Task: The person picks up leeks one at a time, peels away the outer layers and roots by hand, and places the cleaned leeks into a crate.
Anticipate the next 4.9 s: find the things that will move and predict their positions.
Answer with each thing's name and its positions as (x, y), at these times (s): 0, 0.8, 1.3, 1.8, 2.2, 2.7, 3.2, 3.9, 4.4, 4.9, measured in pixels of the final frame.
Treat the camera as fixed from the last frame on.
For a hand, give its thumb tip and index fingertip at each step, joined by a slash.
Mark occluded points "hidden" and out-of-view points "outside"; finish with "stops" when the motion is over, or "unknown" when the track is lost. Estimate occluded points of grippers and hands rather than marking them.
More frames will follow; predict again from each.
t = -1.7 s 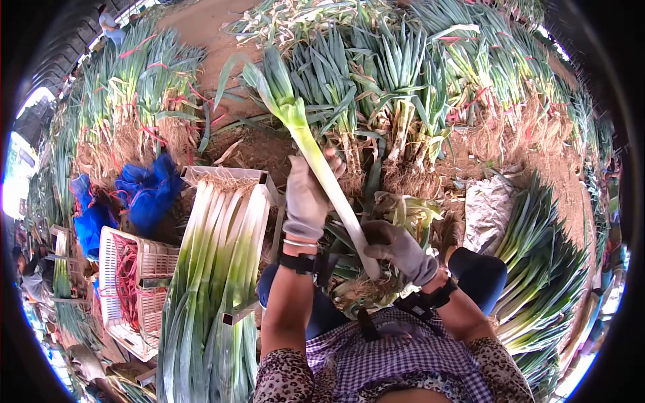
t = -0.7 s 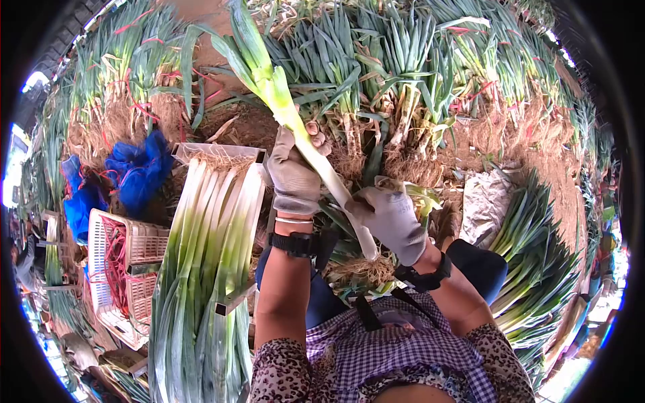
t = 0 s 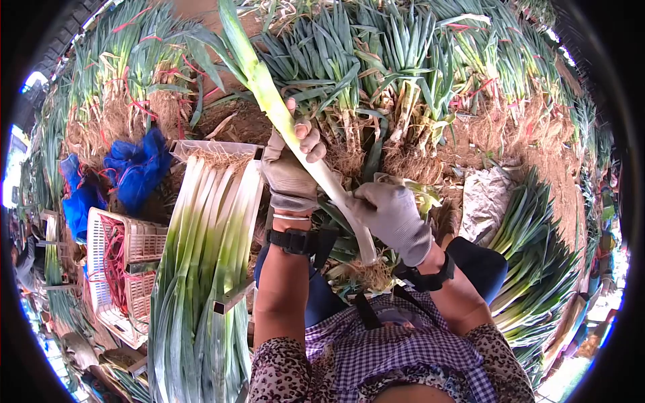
thick leek with long white stalk: (297, 144) (311, 137) (308, 141) (298, 147) (314, 152) (311, 145) (305, 150) (309, 152) (315, 165) (305, 164)
left hand: (279, 130)/(291, 102) (307, 127)/(300, 122) (314, 128)/(300, 125) (297, 125)/(283, 129) (320, 130)/(302, 129) (311, 135)/(312, 130) (296, 129)/(298, 132) (295, 132)/(296, 134) (306, 150)/(306, 152) (296, 151)/(301, 153)
right hand: (354, 201)/(359, 198) (373, 195)/(386, 168) (355, 190)/(363, 172) (397, 196)/(401, 195) (381, 234)/(394, 207) (374, 225)/(384, 203) (411, 222)/(415, 218) (390, 232)/(394, 204) (372, 238)/(367, 232) (481, 283)/(483, 279)

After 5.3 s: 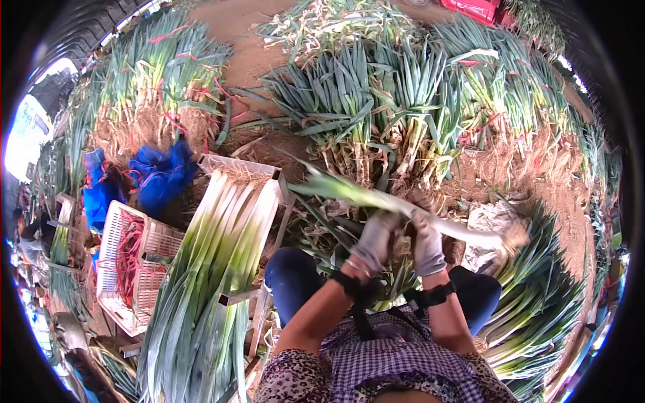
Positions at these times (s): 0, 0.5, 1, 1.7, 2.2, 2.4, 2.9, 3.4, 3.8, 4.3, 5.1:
thick leek with long white stalk: (403, 207) (504, 226) (187, 253) hidden hidden hidden hidden hidden hidden hidden hidden
thin leek: hidden hidden hidden hidden (365, 116) (362, 112) (382, 105) (392, 196) (343, 190) (301, 194) (361, 178)
left hand: (396, 215)/(400, 211) (458, 242)/(461, 221) (181, 287)/(166, 290) (349, 202)/(342, 181) (355, 173)/(356, 172) (356, 173)/(356, 169) (358, 176)/(358, 173) (372, 190)/(377, 193) (353, 183)/(355, 181) (330, 170)/(330, 172) (363, 176)/(369, 172)
right hand: (416, 218)/(420, 202) (580, 248)/(572, 210) (443, 234)/(433, 227) (393, 230)/(392, 219) (367, 193)/(364, 183) (367, 192)/(359, 182) (393, 217)/(393, 210) (428, 299)/(434, 282) (354, 209)/(361, 198) (379, 272)/(383, 271) (366, 218)/(367, 214)

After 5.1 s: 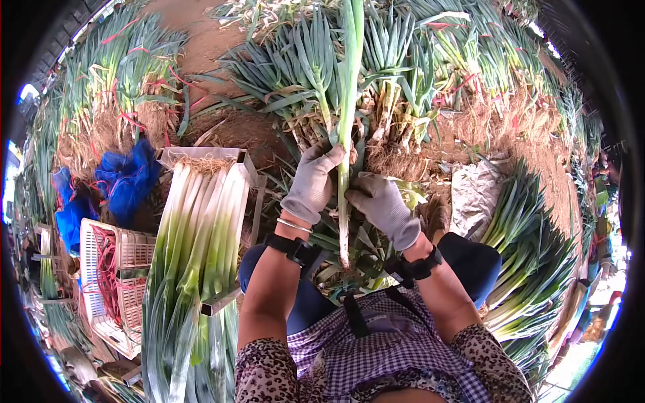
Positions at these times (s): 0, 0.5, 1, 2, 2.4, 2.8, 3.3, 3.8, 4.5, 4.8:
thin leek: (345, 146) (346, 137) (322, 134) (354, 165) (329, 155) (356, 152) (536, 237) hidden hidden hidden
left hand: (341, 145)/(347, 140) (338, 144)/(348, 140) (302, 129)/(308, 126) (333, 152)/(336, 154) (308, 142)/(309, 144) (330, 150)/(331, 154) (368, 174)/(372, 182) (576, 237)/(571, 217) (439, 225)/(436, 218) (374, 194)/(374, 192)
right hand: (349, 194)/(350, 188) (360, 227)/(358, 227) (363, 204)/(368, 201) (396, 243)/(388, 248) (415, 263)/(425, 245) (405, 215)/(387, 209) (441, 238)/(442, 221) (514, 315)/(519, 309) (513, 320)/(514, 316) (455, 208)/(449, 195)

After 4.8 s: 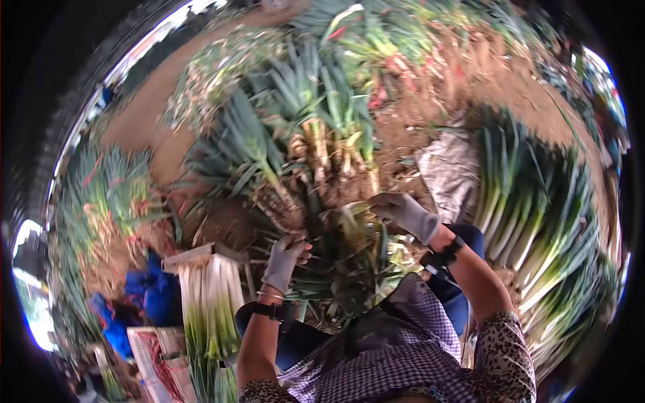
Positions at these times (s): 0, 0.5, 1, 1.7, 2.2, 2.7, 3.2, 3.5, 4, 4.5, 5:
large leek with fanned leaves: hidden (312, 125) (303, 159) (299, 233) (272, 233) (249, 218) (250, 216) (235, 229) (247, 221) (249, 223) (240, 232)
left hand: (301, 241)/(304, 238) (268, 228)/(276, 226) (283, 229)/(286, 223) (273, 223)/(288, 223) (236, 232)/(242, 224) (218, 233)/(214, 218) (228, 227)/(226, 219) (215, 234)/(211, 230) (237, 234)/(228, 222) (236, 230)/(229, 222) (220, 229)/(216, 227)
right hand: (380, 218)/(368, 210) (315, 177)/(325, 167) (304, 214)/(302, 210) (378, 292)/(380, 268) (357, 260)/(354, 248) (261, 240)/(253, 220) (252, 248)/(252, 233) (291, 267)/(295, 255) (271, 249)/(270, 224) (274, 252)/(266, 244) (267, 253)/(270, 250)

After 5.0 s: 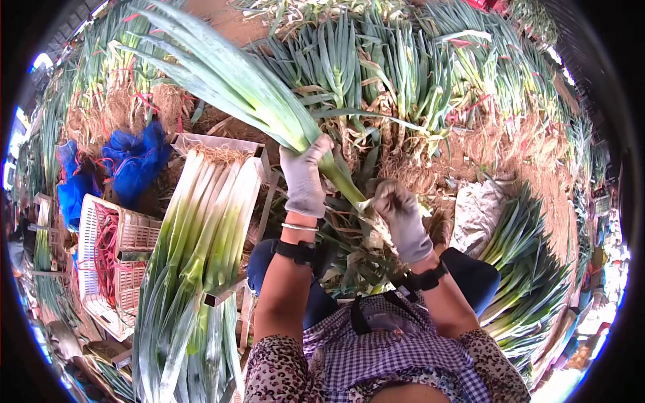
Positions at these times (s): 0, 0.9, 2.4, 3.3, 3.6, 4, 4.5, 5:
large leek with fanned leaves: (317, 153) (334, 173) (333, 168) (334, 176) (338, 192) (356, 192) (543, 193) (508, 277)
left hand: (323, 138)/(314, 132) (350, 172)/(349, 174) (346, 160)/(346, 164) (353, 173)/(350, 178) (357, 190)/(358, 195) (369, 178)/(367, 184) (544, 257)/(541, 238) (455, 244)/(451, 237)
right hand: (372, 199)/(378, 197) (396, 249)/(403, 254) (419, 260)/(435, 228) (482, 187)/(475, 167) (378, 241)/(386, 233) (425, 225)/(423, 219) (506, 299)/(503, 289) (473, 295)/(470, 300)

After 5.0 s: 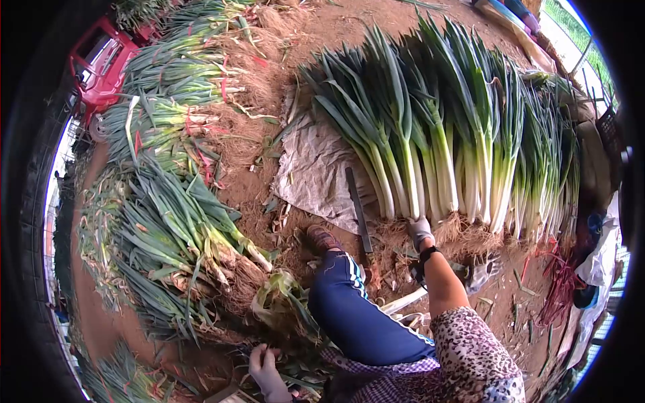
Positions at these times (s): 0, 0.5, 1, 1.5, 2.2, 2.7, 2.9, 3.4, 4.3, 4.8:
large leek with fanned leaves: (404, 146) (404, 147) (318, 203) outside outside outside outside outside outside outside
left hand: (270, 352)/(267, 345) (269, 361)/(263, 354) (239, 330)/(241, 318) outside/(179, 398) outside outside outside outside outside outside
right hand: (408, 217)/(415, 217) (406, 213)/(408, 215) (381, 344)/(388, 333) (263, 396)/(238, 374) outside (198, 390)/(188, 381) outside outside (230, 287)/(219, 281) outside

